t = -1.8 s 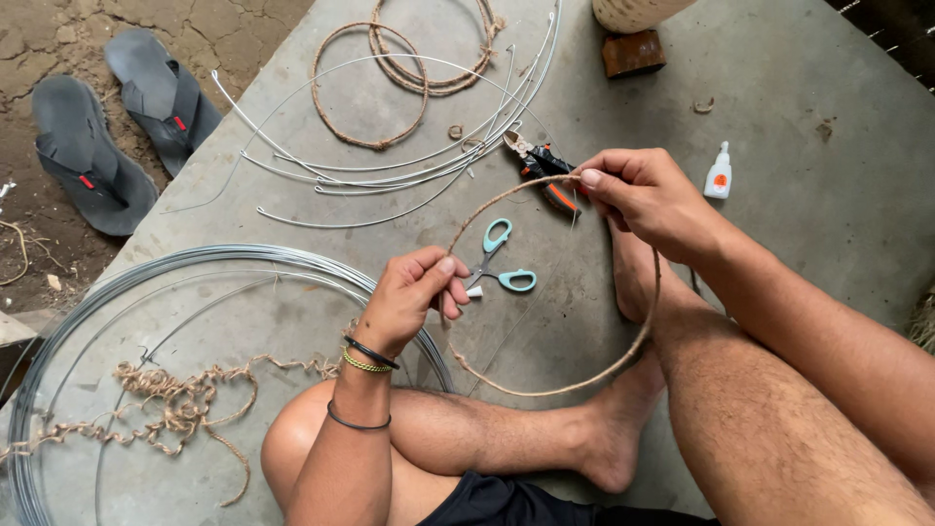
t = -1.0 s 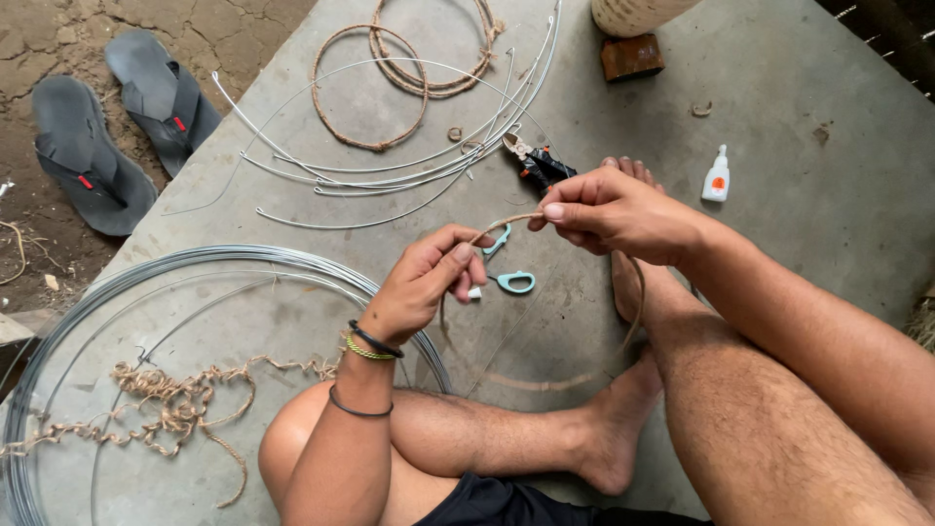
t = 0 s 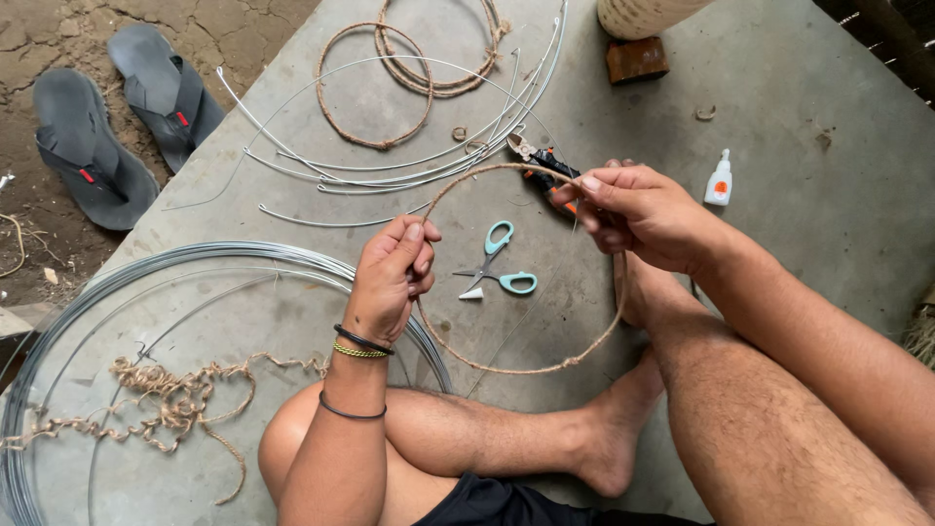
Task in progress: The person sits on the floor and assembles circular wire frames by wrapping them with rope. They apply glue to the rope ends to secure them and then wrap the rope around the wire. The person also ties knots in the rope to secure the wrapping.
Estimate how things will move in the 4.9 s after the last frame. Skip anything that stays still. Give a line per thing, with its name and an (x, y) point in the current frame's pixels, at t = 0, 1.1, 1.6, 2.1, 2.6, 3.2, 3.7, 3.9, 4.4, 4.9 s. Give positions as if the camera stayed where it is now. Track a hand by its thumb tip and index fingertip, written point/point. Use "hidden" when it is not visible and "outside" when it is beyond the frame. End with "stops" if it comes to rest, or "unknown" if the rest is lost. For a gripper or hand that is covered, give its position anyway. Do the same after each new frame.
large rope-wrapped wire hoop: (522, 269) (552, 310) (506, 290) (498, 268) (513, 186) (494, 181) (499, 183) (501, 181) (528, 95) outside
left hand: (415, 225)/(431, 239) (472, 246)/(487, 260) (419, 227)/(435, 235) (366, 204)/(400, 199) (432, 244)/(424, 209) (403, 231)/(398, 198) (416, 234)/(411, 205) (425, 229)/(415, 194) (395, 212)/(402, 192) (409, 217)/(416, 203)
right hand: (585, 179)/(558, 202) (532, 215)/(562, 210) (553, 195)/(531, 216) (576, 190)/(555, 210) (617, 163)/(590, 164) (606, 195)/(596, 207) (593, 209)/(582, 192) (593, 204)/(583, 190) (614, 149)/(607, 133) (591, 98)/(588, 97)

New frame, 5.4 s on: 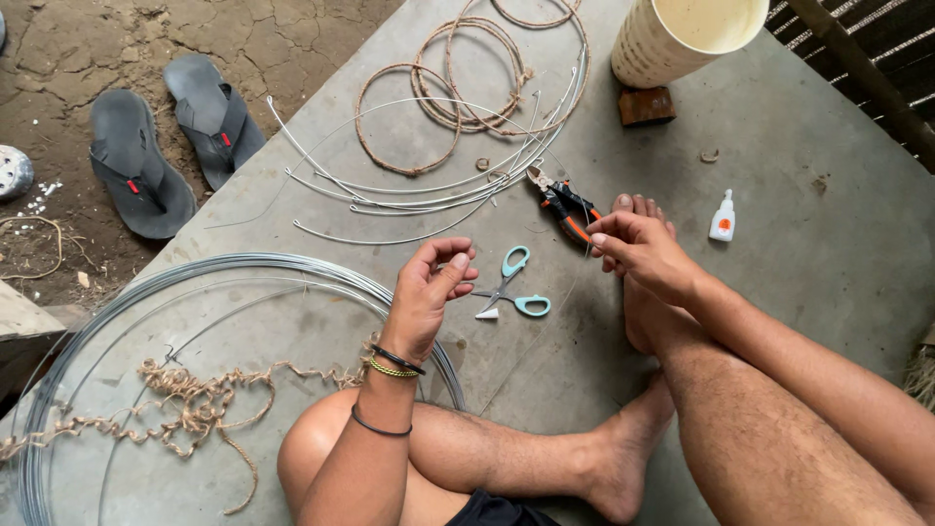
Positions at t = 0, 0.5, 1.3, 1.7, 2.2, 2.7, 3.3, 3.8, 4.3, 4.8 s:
long thin loose wire: hidden hidden hidden hidden hidden (304, 240) (551, 388) outside (820, 402) (710, 268)
left hand: (462, 258)/(468, 245) (463, 258)/(469, 243) (483, 222)/(489, 212) (479, 222)/(484, 214) (422, 178)/(415, 156) (290, 208)/(292, 198) (276, 519)/(338, 467) outside (399, 425)/(418, 418) (444, 248)/(416, 286)
right hand: (597, 238)/(590, 234) (653, 276)/(645, 272) (801, 383)/(787, 353) (701, 443)/(680, 406) (589, 390)/(588, 376) (604, 386)/(600, 378) (703, 432)/(761, 406) (889, 460)/outside (792, 335)/(783, 320) (704, 321)/(695, 315)

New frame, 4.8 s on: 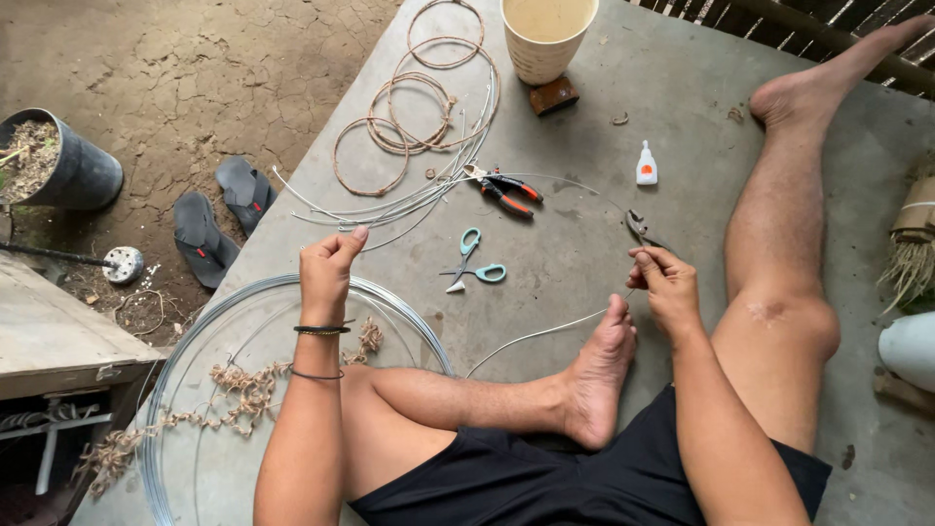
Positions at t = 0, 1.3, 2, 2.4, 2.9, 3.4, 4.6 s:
long thin loose wire: (504, 174) hidden (267, 246) stops
curly brown jute rope: (250, 393) (250, 393) (213, 433) (219, 443) (229, 460) (241, 385) (271, 369)
left hand: (363, 229)/(353, 261) (173, 487)/(143, 486) (206, 447)/(197, 447) unknown
right hand: (639, 255)/(632, 253) (581, 302)/(581, 292) (487, 314)/(490, 277) (408, 337)/(387, 313) (467, 345)/(461, 325) (545, 343)/(499, 348) (537, 397)/(533, 372)

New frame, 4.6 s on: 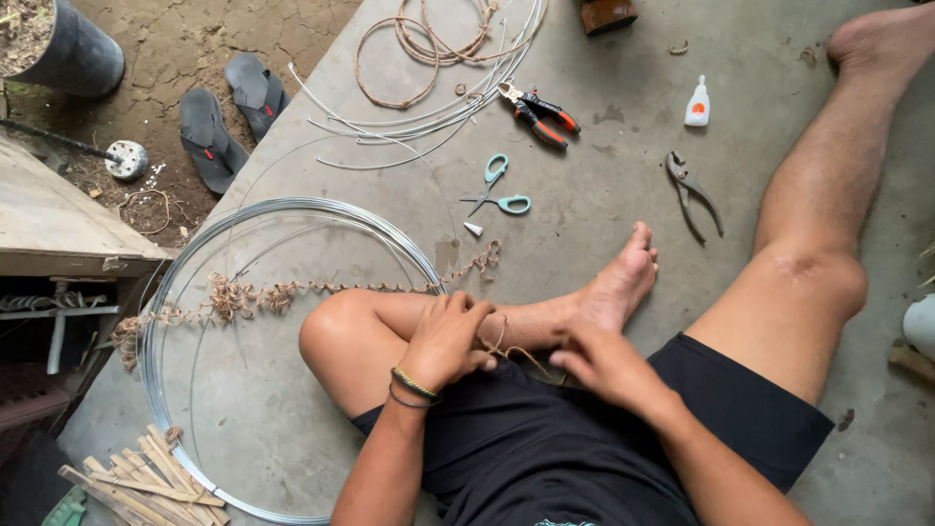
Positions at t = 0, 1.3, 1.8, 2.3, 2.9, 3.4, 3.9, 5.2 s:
curly brown jute rope: (285, 292) (277, 292) (281, 275) (256, 300) (243, 319) (360, 301) (347, 329) (241, 486)
left hand: (488, 359)/(492, 306) (529, 289)/(533, 274) (264, 238)/(256, 229) (381, 309)/(401, 291) (460, 352)/(475, 326) (354, 310)/(355, 286) (584, 353)/(577, 320) (615, 250)/(638, 268)
right hand: (557, 357)/(556, 331) (528, 350)/(532, 301) (532, 286)/(529, 271) (802, 230)/(828, 210) (632, 388)/(611, 359) (705, 291)/(716, 252) (601, 403)/(571, 312) (709, 204)/(700, 194)

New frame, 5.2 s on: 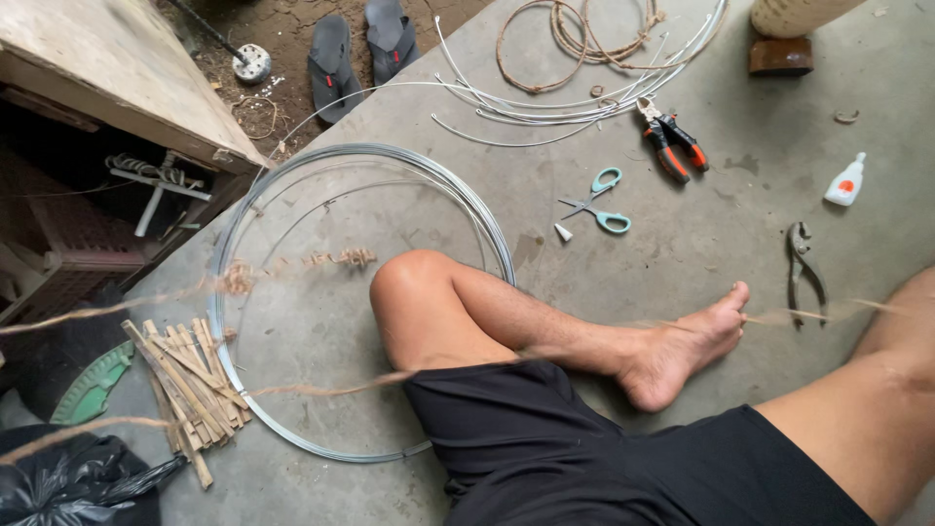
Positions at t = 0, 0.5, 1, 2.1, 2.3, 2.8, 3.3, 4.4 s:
curly brown jute rope: (307, 389) (350, 344) (510, 260) (435, 241) (405, 228) (424, 178) (441, 170) (467, 172)
short curved wire with hooked ends: (562, 137) (562, 137) (562, 137) (562, 137) (562, 137) (570, 144) (625, 103) (678, 357)
left hand: (739, 289)/(743, 315) (280, 312)/(271, 271) (469, 294)/(493, 276) (598, 145)/(603, 153) (535, 122)/(541, 129) (499, 100)/(506, 104) (552, 101)/(552, 107) (669, 199)/(674, 209)
right hand: (855, 273)/(845, 261) (524, 287)/(513, 269) (642, 286)/(617, 270) (584, 250)/(589, 250) (610, 208)/(616, 185) (559, 143)/(560, 136) (554, 135)/(556, 131) (668, 370)/(674, 355)

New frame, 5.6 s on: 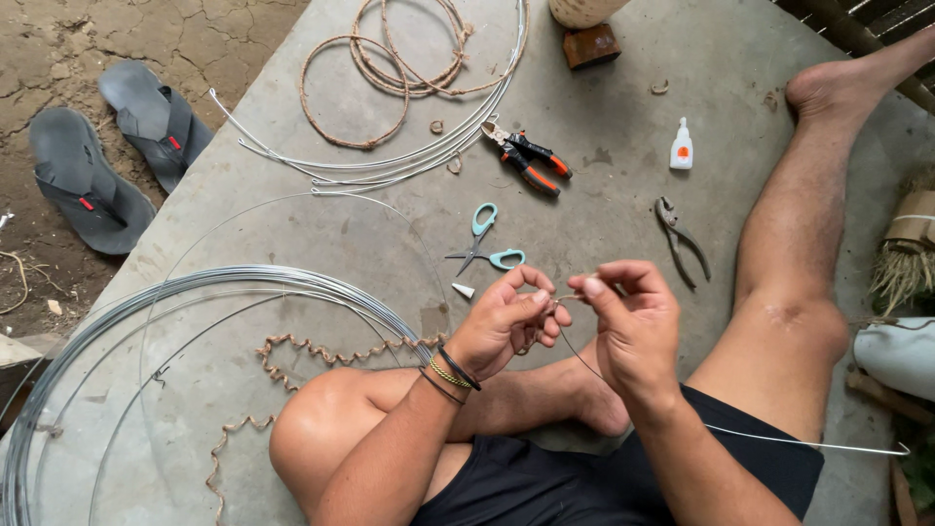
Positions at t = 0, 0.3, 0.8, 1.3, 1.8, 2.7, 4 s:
short curved wire with hooked ends: (687, 421) (683, 416) (664, 418) (661, 421) (658, 419) (598, 458) (592, 468)
left hand: (541, 294)/(547, 290) (545, 303)/(548, 291) (551, 306)/(553, 297) (553, 306)/(557, 302) (558, 311)/(568, 301) (554, 309)/(564, 304) (548, 301)/(556, 295)
right hand: (592, 285)/(604, 270) (585, 305)/(605, 280) (569, 315)/(593, 276) (575, 311)/(599, 264) (566, 311)/(592, 258) (565, 314)/(553, 296) (578, 293)/(566, 271)

